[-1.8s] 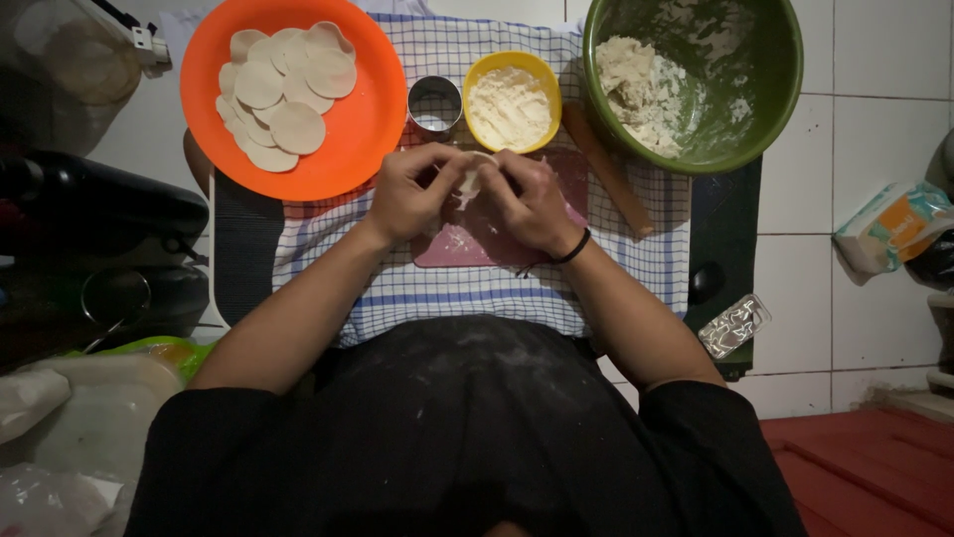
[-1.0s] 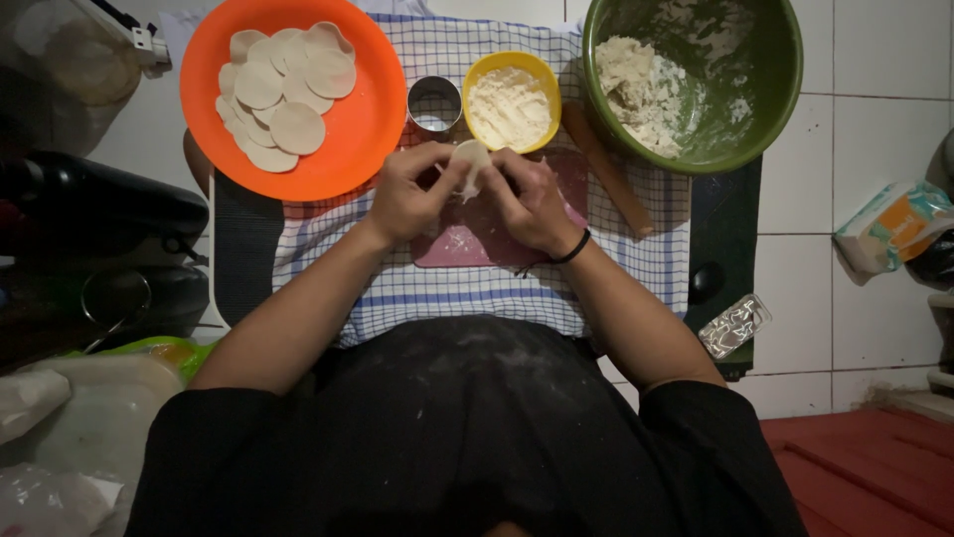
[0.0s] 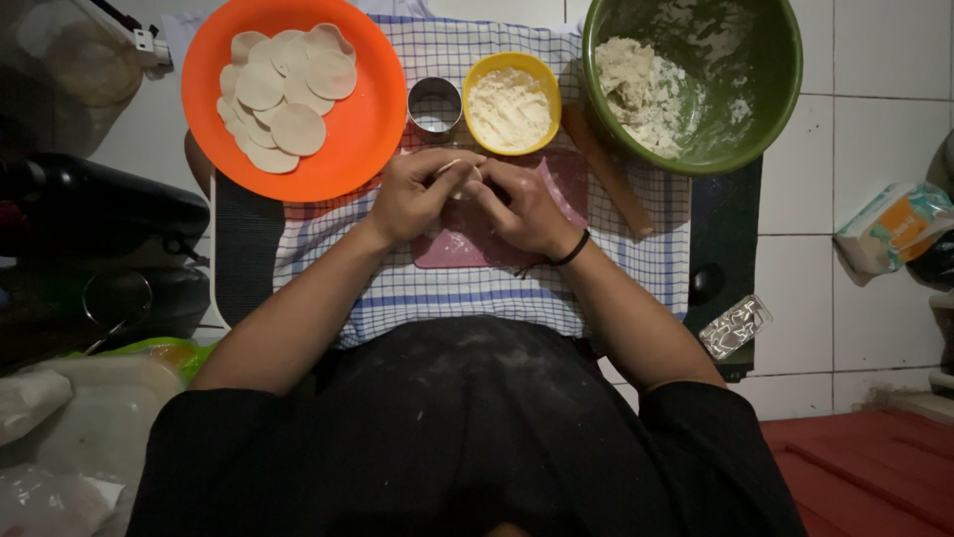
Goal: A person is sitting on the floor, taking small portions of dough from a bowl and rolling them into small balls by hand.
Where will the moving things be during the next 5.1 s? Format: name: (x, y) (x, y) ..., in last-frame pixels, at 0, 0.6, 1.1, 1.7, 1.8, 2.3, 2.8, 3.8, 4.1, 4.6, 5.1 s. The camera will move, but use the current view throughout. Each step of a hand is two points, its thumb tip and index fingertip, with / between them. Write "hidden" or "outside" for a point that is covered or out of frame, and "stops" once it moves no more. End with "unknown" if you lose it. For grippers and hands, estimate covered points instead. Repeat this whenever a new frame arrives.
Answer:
small piece of dough: (462, 176) (472, 177) (473, 172) (470, 169) (470, 166) (467, 168) (463, 165) stops
left hand: (469, 165)/(482, 162) (471, 167)/(477, 168) (468, 160)/(471, 170) (461, 155)/(464, 162) (462, 155)/(467, 160) (465, 161)/(472, 156) (471, 157)/(473, 148) stops
right hand: (467, 188)/(470, 194) (478, 175)/(478, 184) (489, 169)/(489, 182) (479, 174)/(483, 183) (481, 171)/(485, 186) (466, 175)/(483, 200) (462, 171)/(481, 194) (460, 179)/(481, 191) stops

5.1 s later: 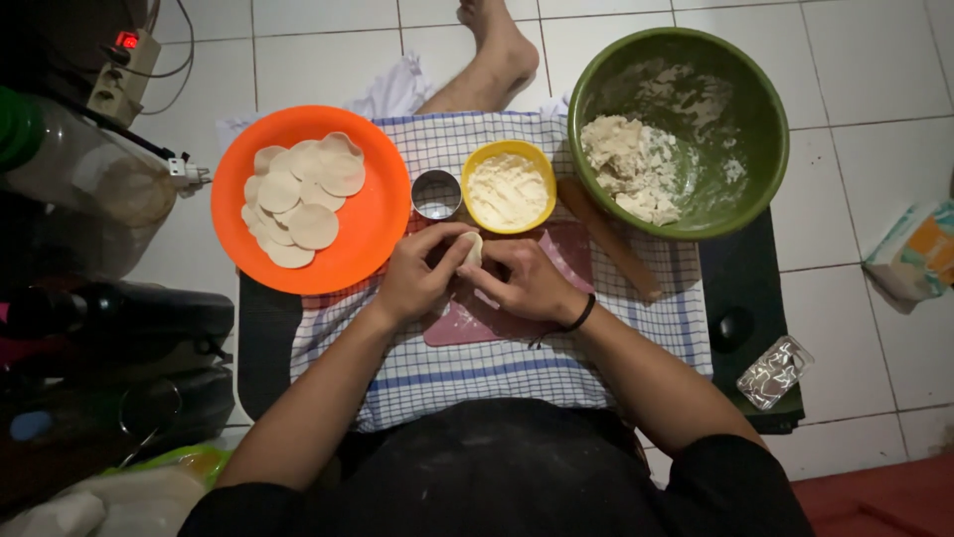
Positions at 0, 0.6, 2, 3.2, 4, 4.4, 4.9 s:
small piece of dough: (470, 251) (468, 253) (464, 257) (473, 258) (466, 274) (465, 264) (467, 282)
left hand: (470, 245)/(476, 233) (470, 245)/(475, 237) (464, 242)/(471, 241) (476, 250)/(481, 252) (472, 271)/(458, 288) (466, 261)/(451, 289) (468, 263)/(460, 289)
right hand: (462, 273)/(487, 286) (463, 274)/(485, 284) (466, 264)/(491, 282) (469, 276)/(484, 298) (467, 292)/(486, 297) (471, 280)/(483, 292) (470, 283)/(491, 302)

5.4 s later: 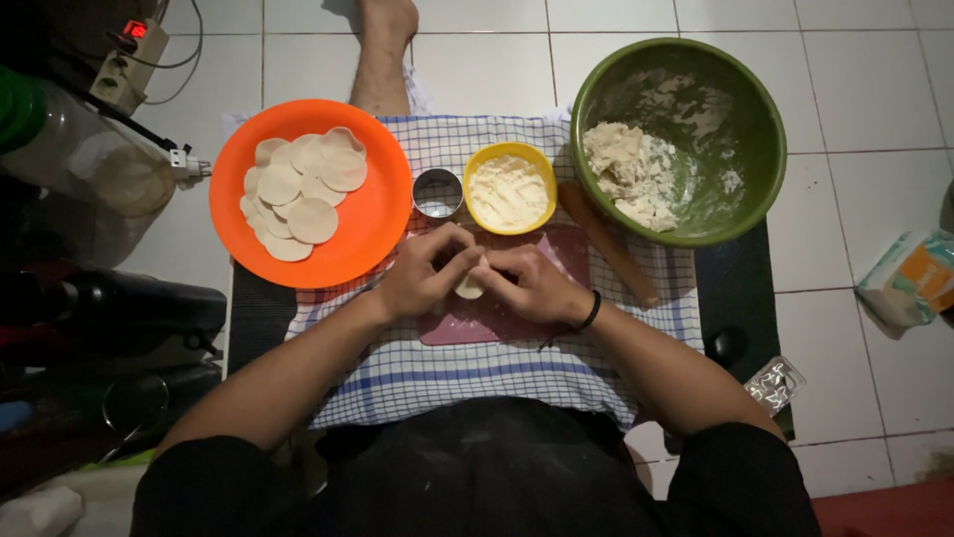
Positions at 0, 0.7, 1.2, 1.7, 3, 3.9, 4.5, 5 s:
small piece of dough: (473, 279) (472, 271) (472, 267) (476, 267) (472, 265) (501, 260) (484, 266) (483, 271)
left hand: (478, 253)/(474, 258) (478, 257)/(473, 253) (477, 254)/(469, 253) (469, 248)/(472, 255) (473, 248)/(477, 245) (496, 308)/(499, 249) (482, 276)/(491, 249) (483, 276)/(487, 255)
right hand: (472, 274)/(495, 293) (468, 279)/(488, 299) (463, 290)/(475, 283) (473, 270)/(479, 284) (472, 283)/(466, 262) (477, 269)/(498, 289) (483, 271)/(476, 284) (484, 273)/(481, 288)

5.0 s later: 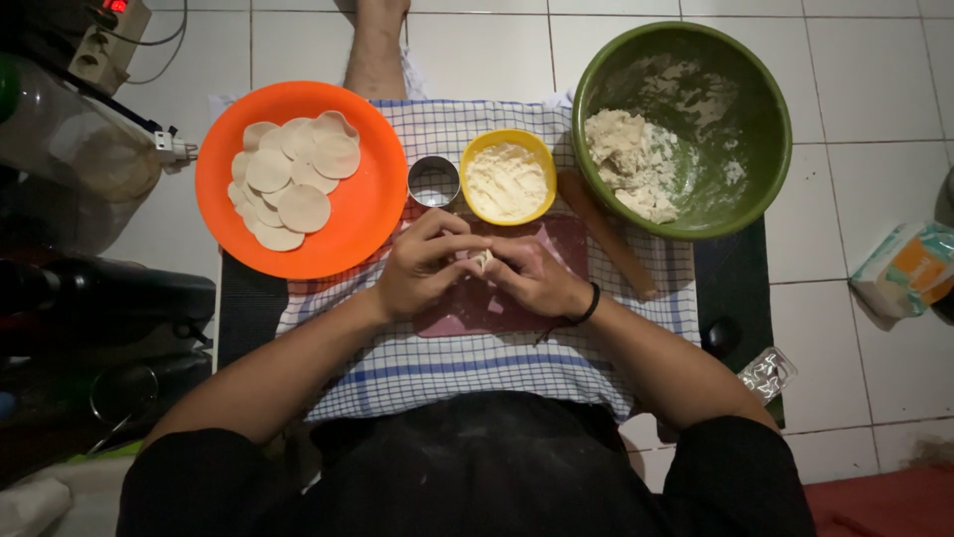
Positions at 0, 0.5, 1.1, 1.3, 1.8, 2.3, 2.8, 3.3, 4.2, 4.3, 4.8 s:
left hand: (482, 267)/(487, 245) (483, 253)/(492, 231) (472, 247)/(490, 232) (471, 247)/(490, 233) (462, 239)/(487, 229) stops
right hand: (483, 264)/(480, 279) (474, 280)/(479, 275) (478, 269)/(481, 282) (476, 270)/(479, 287) (485, 265)/(476, 289) (467, 285)/(450, 272) (470, 274)/(452, 272) (462, 292)/(461, 282) (464, 286)/(445, 279) (468, 284)/(450, 268) (464, 282)/(453, 284)

